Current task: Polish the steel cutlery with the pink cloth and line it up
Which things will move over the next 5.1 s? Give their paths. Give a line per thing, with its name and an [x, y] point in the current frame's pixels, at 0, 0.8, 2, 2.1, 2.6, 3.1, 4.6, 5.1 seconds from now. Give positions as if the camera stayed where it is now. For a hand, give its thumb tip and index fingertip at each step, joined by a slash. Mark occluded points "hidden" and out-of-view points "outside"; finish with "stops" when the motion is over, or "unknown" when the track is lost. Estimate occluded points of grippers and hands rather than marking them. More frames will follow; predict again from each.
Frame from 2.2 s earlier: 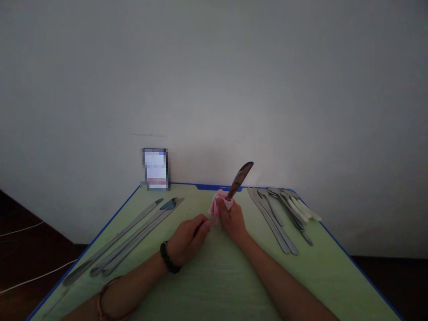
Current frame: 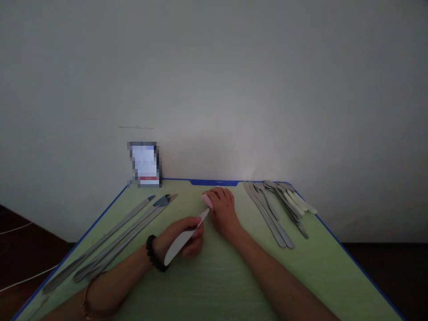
steel table knife: [195, 228] [196, 233] [197, 215] [199, 214] [181, 212] [188, 225] stops
left hand: [202, 219]/[194, 237] [202, 236]/[196, 246] [200, 219]/[200, 209] [203, 220]/[202, 210] [190, 202]/[187, 219] [201, 213]/[193, 230] [203, 217]/[195, 233] [203, 218]/[195, 233]
right hand: [212, 201]/[202, 194] [209, 206]/[200, 197] [215, 201]/[211, 193] [215, 200]/[211, 193] [209, 203]/[205, 197] [207, 205]/[202, 200] [209, 208]/[202, 202] [209, 209]/[202, 201]

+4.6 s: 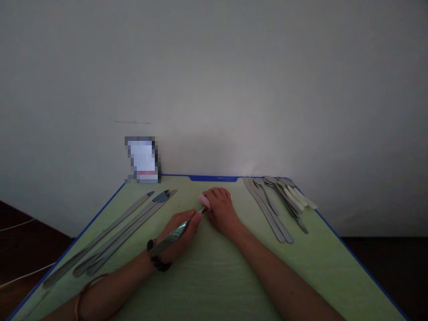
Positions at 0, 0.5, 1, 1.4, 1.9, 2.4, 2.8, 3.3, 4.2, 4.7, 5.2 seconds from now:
steel table knife: [187, 224] [188, 224] [188, 224] [188, 223] [188, 224] [188, 224] [188, 224] [188, 223] [190, 230] stops
left hand: [202, 212]/[194, 228] [202, 213]/[194, 229] [202, 213]/[194, 229] [202, 213]/[195, 229] [202, 213]/[194, 229] [202, 213]/[195, 229] [202, 213]/[195, 229] [201, 214]/[193, 230] [202, 220]/[196, 233] [204, 223]/[199, 236] [205, 223]/[197, 238]

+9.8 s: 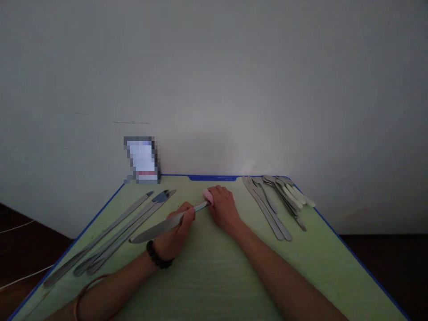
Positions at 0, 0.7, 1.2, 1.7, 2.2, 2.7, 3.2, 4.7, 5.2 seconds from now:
steel table knife: [182, 215] [182, 210] [170, 210] [184, 204] [204, 211] [202, 212] [201, 212] [207, 214] [213, 224]
pink and white cloth: [209, 196] [205, 199] [206, 196] [227, 187] [220, 191] [212, 183] [212, 189] [209, 200] [231, 192]
left hand: [194, 209]/[192, 221] [194, 207]/[198, 205] [191, 203]/[194, 205] [188, 197]/[189, 214] [206, 218]/[197, 232] [205, 214]/[199, 229] [205, 214]/[199, 229] [205, 227]/[199, 233] [204, 238]/[199, 244]
right hand: [210, 200]/[206, 195] [206, 201]/[204, 198] [209, 198]/[204, 198] [226, 176]/[222, 180] [231, 173]/[217, 178] [227, 176]/[220, 179] [224, 188]/[220, 184] [214, 184]/[210, 195] [236, 172]/[233, 183]

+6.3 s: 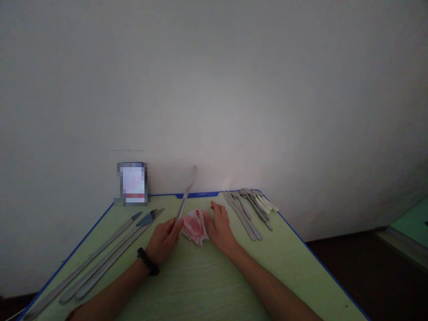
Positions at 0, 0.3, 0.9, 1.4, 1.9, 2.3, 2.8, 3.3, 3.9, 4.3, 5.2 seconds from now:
steel table knife: [181, 209] [207, 223] [228, 208] [230, 214] stops
pink and white cloth: [195, 226] [195, 226] [200, 225] [198, 224] [195, 226] [191, 220] [196, 204] [209, 201] [210, 202] [213, 200] [199, 210]
steel table knife: [128, 244] [128, 244] [128, 244] [128, 244] [128, 244] [131, 242] [150, 233] [165, 232] [169, 236] [170, 239] [185, 219]
left hand: [184, 217]/[176, 234] [198, 238]/[197, 247] [197, 236]/[203, 227] [196, 238]/[201, 227] [186, 224]/[190, 217] [170, 231]/[169, 219] [176, 236]/[178, 220] [178, 236]/[185, 223] [170, 239]/[174, 229] [153, 244]/[159, 248] [181, 228]/[182, 220]
right hand: [205, 213]/[207, 203] [205, 220]/[199, 224] [234, 214]/[228, 207] [232, 216]/[228, 215] [208, 225]/[199, 211] [203, 222]/[197, 216] [203, 210]/[202, 207] [206, 204]/[207, 206] [207, 205]/[209, 206] [210, 205]/[210, 201] [198, 213]/[198, 214]

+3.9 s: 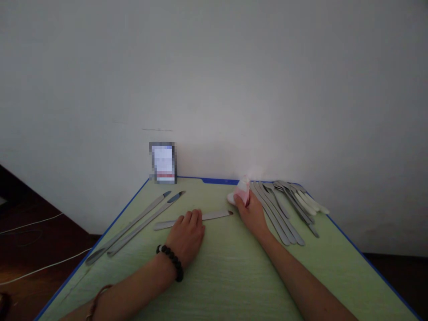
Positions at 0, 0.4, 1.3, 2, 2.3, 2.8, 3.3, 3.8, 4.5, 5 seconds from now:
pink and white cloth: [241, 193] [245, 191] [229, 201] [229, 196] [229, 197] [233, 195] [234, 198] [227, 203] [231, 199] [226, 190]
steel table knife: [196, 219] [197, 223] [214, 205] [216, 209] [216, 213] [215, 216] [217, 215] [218, 218] [220, 212] [213, 209]
left hand: [197, 224]/[201, 214] [181, 226]/[187, 230] [208, 215]/[210, 207] [211, 225]/[218, 206] [212, 228]/[221, 212] [214, 230]/[220, 229] [215, 231]/[221, 235] [217, 235]/[221, 239] [212, 227]/[216, 222] [209, 221]/[210, 221]
right hand: [238, 195]/[239, 196] [240, 196]/[240, 191] [228, 203]/[227, 204] [229, 194]/[225, 186] [231, 191]/[226, 187] [252, 182]/[233, 180] [241, 184]/[229, 181] [228, 194]/[221, 194] [235, 185]/[231, 185] [235, 191]/[232, 187]

